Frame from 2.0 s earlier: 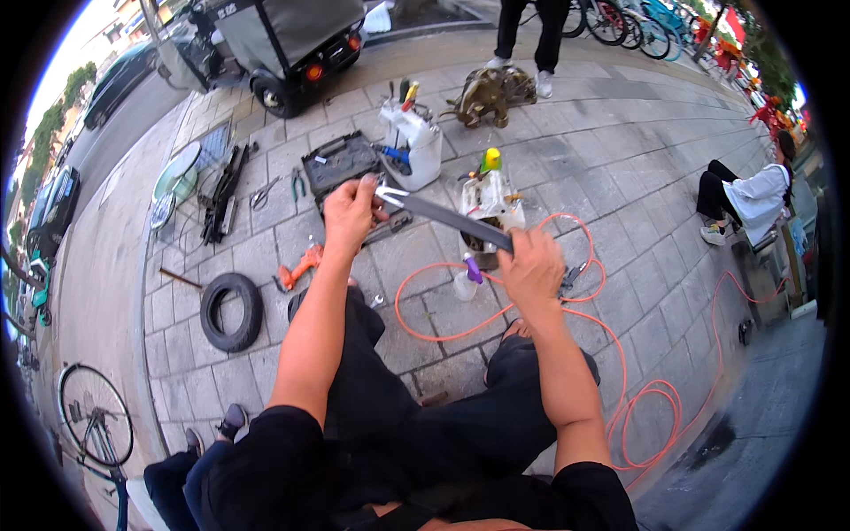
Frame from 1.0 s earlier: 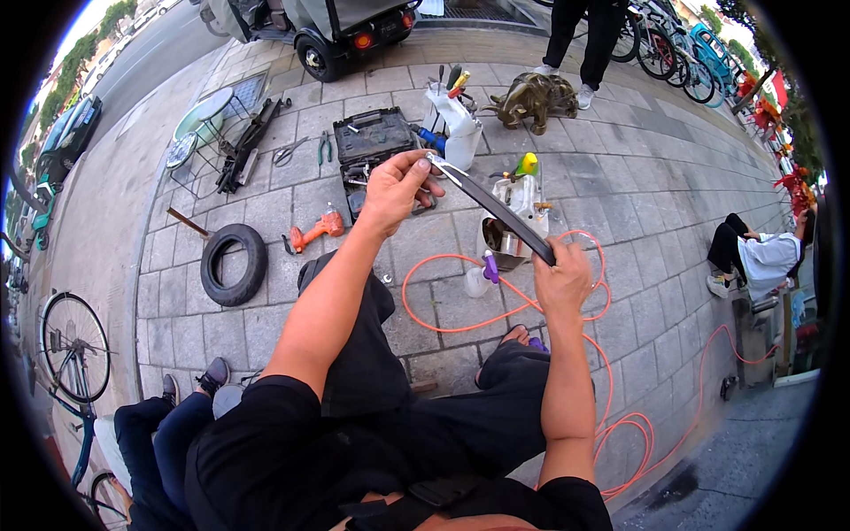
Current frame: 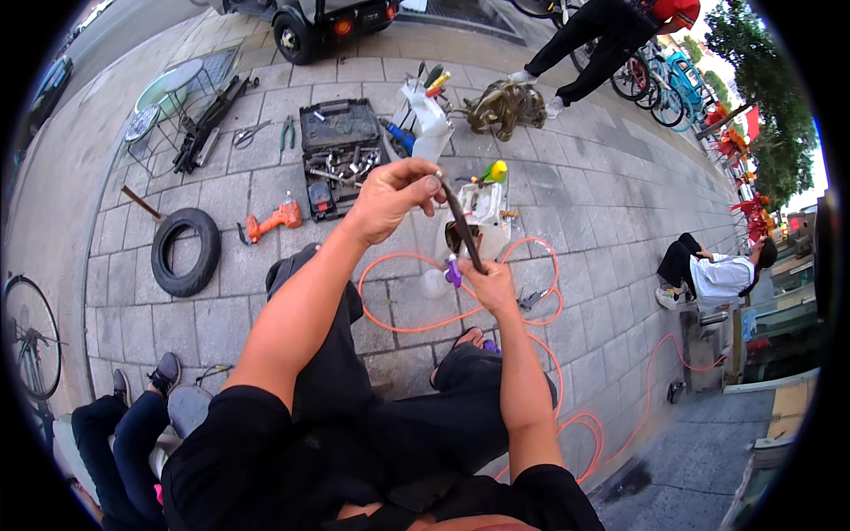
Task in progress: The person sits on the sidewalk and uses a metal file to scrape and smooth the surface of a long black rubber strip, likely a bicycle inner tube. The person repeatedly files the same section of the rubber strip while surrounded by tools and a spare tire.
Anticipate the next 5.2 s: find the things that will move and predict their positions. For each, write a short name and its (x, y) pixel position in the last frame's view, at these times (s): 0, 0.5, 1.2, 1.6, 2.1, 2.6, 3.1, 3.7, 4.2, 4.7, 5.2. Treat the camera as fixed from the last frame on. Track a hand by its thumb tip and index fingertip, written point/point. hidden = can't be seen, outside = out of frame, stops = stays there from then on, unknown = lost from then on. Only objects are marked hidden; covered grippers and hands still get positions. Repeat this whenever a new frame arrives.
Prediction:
long flat dark metal bar with shiny tip: (462, 226) (444, 231) (447, 245) (446, 244) (442, 245) (440, 240) (437, 239) (414, 231) stops
left hand: (429, 185)/(437, 177) (407, 171)/(417, 173) (410, 184)/(419, 198) (411, 182)/(423, 204) (410, 172)/(408, 206) (412, 170)/(404, 202) (404, 162)/(403, 192) (378, 142)/(395, 143) (379, 136)/(395, 129) (371, 140)/(392, 134) (381, 146)/(385, 149)
right hand: (459, 266)/(461, 275) (443, 274)/(447, 287) (446, 275)/(451, 291) (447, 273)/(450, 291) (447, 273)/(455, 290) (445, 272)/(451, 290) (443, 271)/(449, 286) (415, 281)/(421, 302) (424, 272)/(423, 297) (422, 274)/(425, 304) (419, 271)/(423, 293)

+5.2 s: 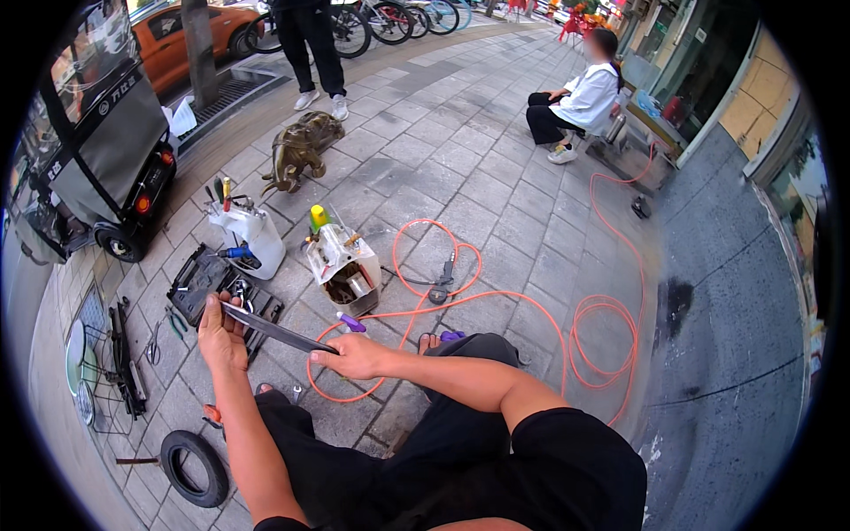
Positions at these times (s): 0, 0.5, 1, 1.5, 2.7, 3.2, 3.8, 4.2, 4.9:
long flat dark metal bar with shiny tip: (287, 336) (275, 337) (279, 330) (274, 337) (290, 306) (294, 306) (291, 335) (266, 352) (279, 334)
left hand: (210, 298)/(217, 294) (197, 303)/(206, 294) (202, 302)/(211, 297) (188, 305)/(199, 290) (212, 301)/(230, 281) (222, 301)/(234, 279) (214, 298)/(221, 287) (173, 325)/(185, 321) (222, 303)/(234, 297)
right hand: (312, 357)/(335, 366) (310, 358)/(333, 370) (312, 352)/(333, 352) (306, 360)/(330, 370) (332, 327)/(338, 314) (334, 325)/(340, 318) (324, 368)/(342, 380) (312, 370)/(332, 374) (325, 355)/(333, 362)

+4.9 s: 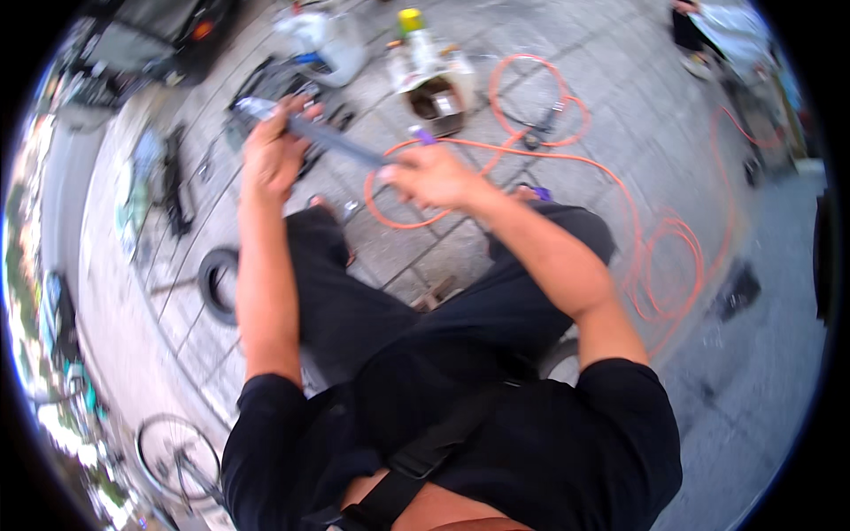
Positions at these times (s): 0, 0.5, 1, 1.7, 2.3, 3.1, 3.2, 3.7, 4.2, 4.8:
long flat dark metal bar with shiny tip: (335, 142) (328, 121) (313, 138) (309, 146) (316, 123) (295, 151) (292, 151) (286, 150) (290, 157) (307, 155)
left hand: (271, 106)/(288, 100) (254, 106)/(257, 87) (245, 106)/(258, 90) (224, 120)/(290, 83) (241, 108)/(309, 78) (221, 119)/(244, 84) (213, 124)/(237, 87) (207, 127)/(229, 97) (204, 132)/(210, 124) (230, 122)/(237, 107)
right hand: (385, 173)/(394, 183) (431, 146)/(420, 142) (414, 181)/(401, 180) (379, 234)/(327, 185) (370, 203)/(321, 156) (374, 210)/(378, 217) (379, 205)/(380, 210) (381, 205)/(389, 212) (379, 208)/(384, 190) (374, 199)/(389, 191)

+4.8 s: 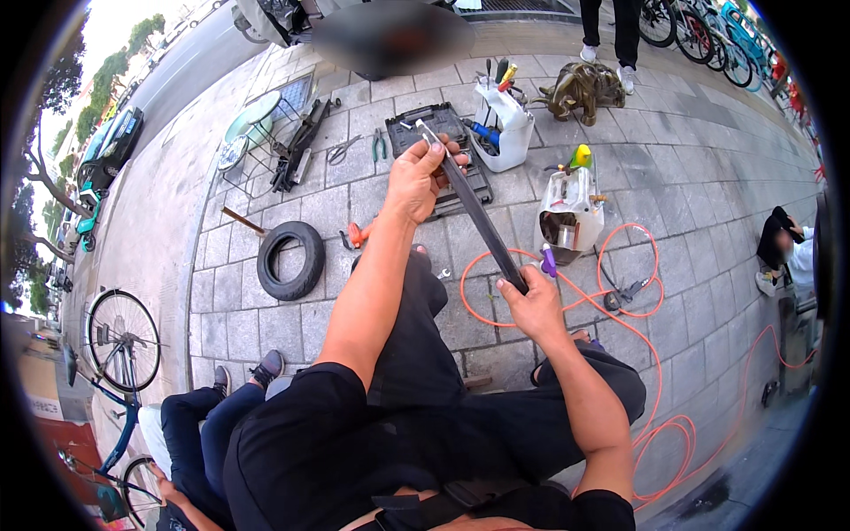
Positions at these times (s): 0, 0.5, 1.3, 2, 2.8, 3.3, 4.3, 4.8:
long flat dark metal bar with shiny tip: (478, 215) (473, 210) (496, 213) (497, 208) (475, 215) (501, 212) stops
left hand: (439, 144)/(447, 137) (428, 140)/(440, 134) (466, 157)/(465, 148) (467, 149)/(470, 139) (435, 147)/(449, 130) (459, 145)/(471, 135) (471, 154)/(475, 142) (475, 154)/(471, 143)
right hand: (503, 281)/(513, 282) (503, 284)/(508, 285) (529, 273)/(519, 298) (518, 277)/(513, 301) (499, 294)/(509, 284) (511, 284)/(524, 288) (510, 287)/(515, 297) (508, 287)/(508, 305)

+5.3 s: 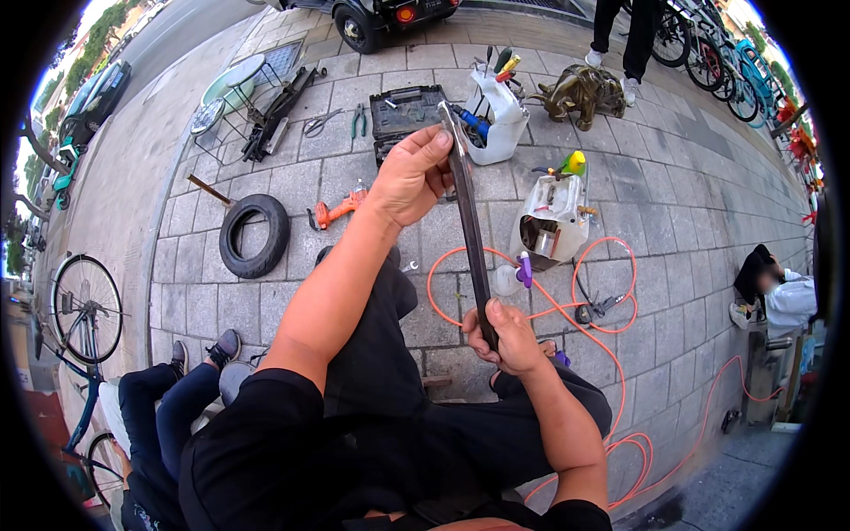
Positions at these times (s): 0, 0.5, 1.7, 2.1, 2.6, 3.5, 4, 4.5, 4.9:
long flat dark metal bar with shiny tip: (470, 224) (471, 227) (468, 230) (484, 221) (487, 221) (485, 232) (484, 233) (486, 224) (487, 223)
left hand: (447, 135)/(458, 136) (446, 135)/(455, 128) (439, 135)/(461, 133) (452, 137)/(469, 133) (454, 142)/(464, 145) (456, 148)/(464, 142) (459, 150)/(464, 142) (450, 144)/(463, 145) (445, 144)/(460, 139)
right hand: (495, 298)/(468, 330) (501, 294)/(468, 331) (483, 308)/(474, 335) (478, 301)/(486, 314) (486, 295)/(491, 305) (484, 304)/(483, 320) (482, 306)/(485, 326) (484, 302)/(484, 307) (499, 296)/(502, 284)

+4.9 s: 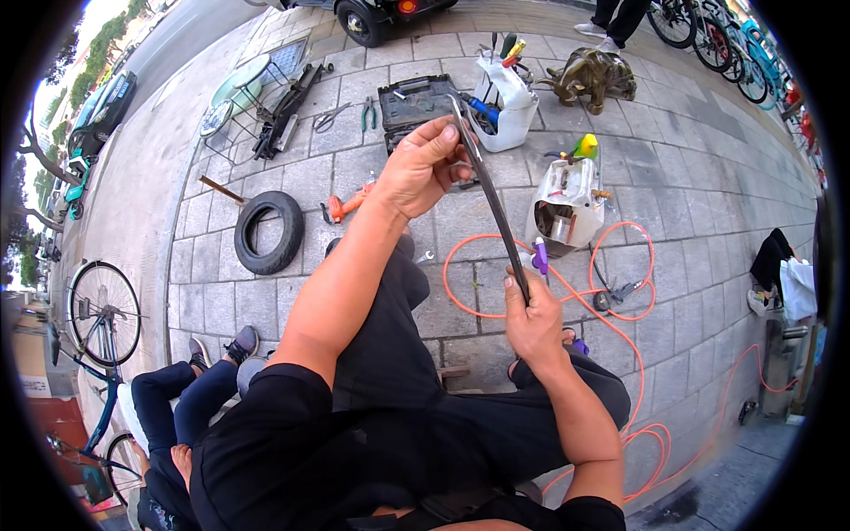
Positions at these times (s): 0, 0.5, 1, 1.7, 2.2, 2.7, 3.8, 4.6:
long flat dark metal bar with shiny tip: (497, 208) (501, 211) (504, 221) (504, 231) (503, 232) (489, 219) (477, 252) (471, 245)
left hand: (449, 129)/(464, 124) (455, 130)/(467, 126) (466, 132)/(473, 130) (471, 139)/(476, 135) (472, 139)/(474, 138) (455, 135)/(477, 135) (435, 128)/(453, 144) (425, 120)/(439, 115)
right hand: (512, 283)/(516, 270) (517, 283)/(517, 274) (514, 276)/(504, 291) (521, 277)/(506, 311) (528, 279)/(517, 316) (521, 284)/(512, 324) (498, 279)/(484, 328) (494, 272)/(477, 321)

